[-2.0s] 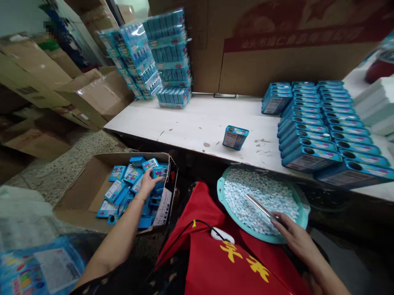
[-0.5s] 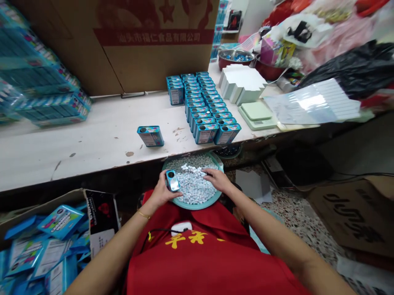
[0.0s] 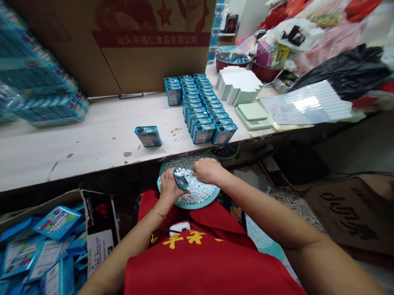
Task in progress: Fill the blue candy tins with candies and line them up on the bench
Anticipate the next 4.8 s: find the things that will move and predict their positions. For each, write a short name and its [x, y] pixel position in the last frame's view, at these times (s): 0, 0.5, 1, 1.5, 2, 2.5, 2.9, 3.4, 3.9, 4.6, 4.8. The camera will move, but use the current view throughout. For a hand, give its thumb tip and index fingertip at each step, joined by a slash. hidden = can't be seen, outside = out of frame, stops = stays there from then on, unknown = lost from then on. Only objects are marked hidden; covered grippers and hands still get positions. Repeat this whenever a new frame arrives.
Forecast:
metal scoop: [187, 172] [182, 172] [199, 169] [195, 178] [191, 172] [193, 169] [195, 179] [196, 170] [185, 173] [194, 179] [192, 175]
blue candy tin: [180, 180] [179, 179] [174, 179] [171, 180] [177, 176] [178, 176] [178, 176] [169, 176] [180, 176] [180, 176] [170, 176]
left hand: [188, 191]/[176, 168] [189, 191]/[175, 169] [184, 187]/[168, 170] [178, 184]/[170, 175] [181, 181]/[175, 172] [180, 180]/[174, 172] [179, 175]/[174, 172] [172, 180]/[165, 172] [181, 182]/[176, 173] [180, 175]/[175, 170] [172, 178]/[166, 171]
right hand: [193, 174]/[194, 172] [188, 172]/[188, 170] [210, 172]/[209, 171] [198, 180]/[197, 175] [201, 174]/[197, 171] [205, 171]/[205, 169] [201, 182]/[199, 179] [204, 176]/[201, 171] [193, 177]/[194, 174] [196, 182]/[194, 178] [199, 181]/[197, 176]

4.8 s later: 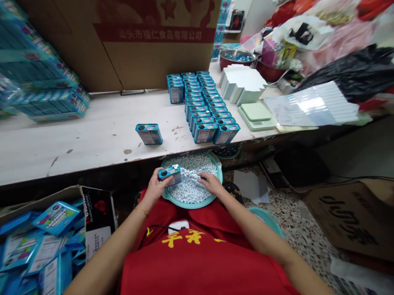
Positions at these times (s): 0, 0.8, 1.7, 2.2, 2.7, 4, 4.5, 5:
metal scoop: [193, 175] [185, 175] [197, 170] [193, 168] [186, 172] hidden [200, 185] [209, 183]
blue candy tin: [170, 175] [176, 177] [173, 177] [172, 175] [167, 176] [151, 141] stops
blue candy tin: [57, 218] [57, 218] [57, 218] [57, 218] [57, 218] hidden [128, 225] [147, 243]
right hand: [200, 181]/[198, 176] [193, 178]/[195, 177] [207, 174]/[204, 169] [203, 173]/[201, 168] [193, 179]/[191, 170] unknown

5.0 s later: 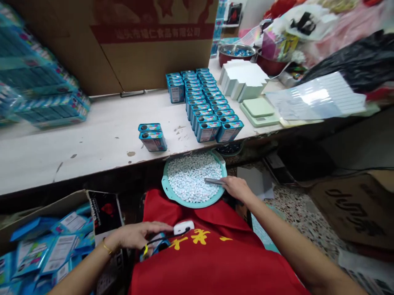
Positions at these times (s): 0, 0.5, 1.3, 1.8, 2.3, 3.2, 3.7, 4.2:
metal scoop: [214, 181] [200, 178] [195, 169] [188, 172] [195, 169] [216, 180] stops
blue candy tin: [156, 244] [158, 204] [176, 174] [182, 176] [181, 176] [158, 193] [147, 204] [142, 205]
left hand: [154, 257]/[173, 231] [152, 205]/[154, 194] [177, 179]/[173, 171] [182, 180]/[179, 171] [181, 180]/[177, 171] [161, 196]/[155, 187] [152, 205]/[145, 195] [147, 207]/[141, 198]
right hand: [221, 185]/[219, 182] [201, 180]/[199, 175] [205, 173]/[201, 169] [198, 173]/[198, 169] [206, 171]/[205, 168] unknown

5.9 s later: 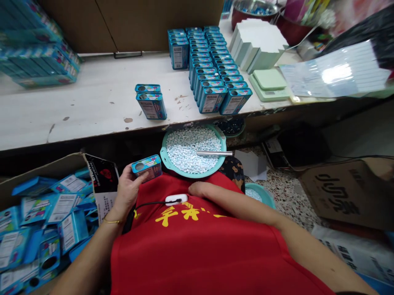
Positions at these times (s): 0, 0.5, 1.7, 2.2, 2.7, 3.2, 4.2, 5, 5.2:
metal scoop: [214, 153] [210, 153] [197, 146] [194, 141] [211, 144] [198, 150] [200, 139] [200, 145] [197, 144]
blue candy tin: [147, 168] [154, 167] [168, 147] [179, 146] [173, 147] [176, 147] [176, 145] [174, 148] [176, 149]
left hand: [147, 173]/[141, 164] [155, 172]/[147, 161] [168, 148]/[165, 141] [182, 150]/[179, 140] [174, 146]/[169, 140] [175, 145]/[171, 139] [177, 149]/[172, 140] [173, 152]/[170, 143] [177, 152]/[175, 143]
right hand: [194, 195]/[194, 198] [217, 151]/[217, 148] [207, 148]/[203, 148] [207, 136]/[203, 139] [223, 141]/[219, 144] [204, 149]/[200, 149] [217, 136]/[212, 139] [211, 145]/[206, 145] [210, 141]/[204, 143]

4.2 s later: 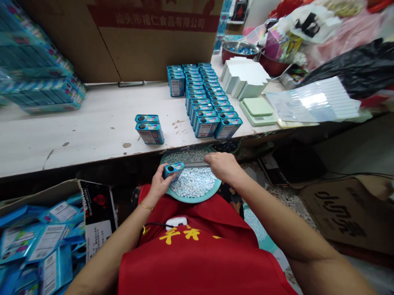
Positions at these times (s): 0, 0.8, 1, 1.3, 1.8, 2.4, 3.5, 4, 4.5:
metal scoop: [196, 164] [197, 168] [193, 168] [189, 171] [201, 164] [198, 178] [196, 179] [198, 181] [199, 182]
blue candy tin: [174, 170] [171, 173] [174, 174] [180, 173] [172, 167] [149, 140] [178, 100] stops
blue candy tin: [57, 269] [57, 269] [57, 269] [57, 269] [57, 269] [57, 269] [57, 269] [57, 269] [93, 255]
left hand: [174, 175]/[170, 166] [171, 179]/[167, 170] [174, 179]/[172, 169] [177, 180]/[177, 170] [170, 174]/[166, 164] [149, 143]/[133, 126] [159, 106]/[143, 85] [50, 255]/[36, 248] [53, 277]/[31, 244]
right hand: [213, 164]/[208, 166] [207, 170]/[203, 169] [206, 168]/[201, 169] [201, 170]/[198, 173] [217, 166]/[211, 166] [210, 177]/[206, 180] [208, 181]/[202, 181] [206, 185]/[206, 182] [206, 185]/[206, 182]

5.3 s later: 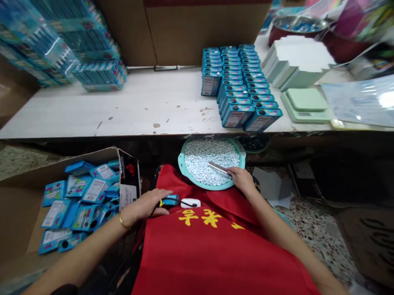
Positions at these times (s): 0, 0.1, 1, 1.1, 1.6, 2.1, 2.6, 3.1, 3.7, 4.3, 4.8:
metal scoop: [220, 169] [225, 165] [217, 150] [216, 150] [214, 152] [230, 164] [217, 160] [218, 153] [216, 152] [223, 165] [215, 157]
blue candy tin: [169, 201] [172, 195] [192, 155] [194, 153] [199, 155] [196, 152] [201, 153] [198, 154] [201, 154] [197, 154] [190, 149]
right hand: [231, 171]/[227, 170] [237, 168]/[233, 168] [228, 153]/[222, 153] [229, 152]/[223, 153] [231, 151]/[226, 154] [241, 165]/[237, 166] [222, 162]/[218, 160] [234, 155]/[226, 155] [231, 151]/[227, 153] [234, 167]/[228, 167] [224, 160]/[220, 158]

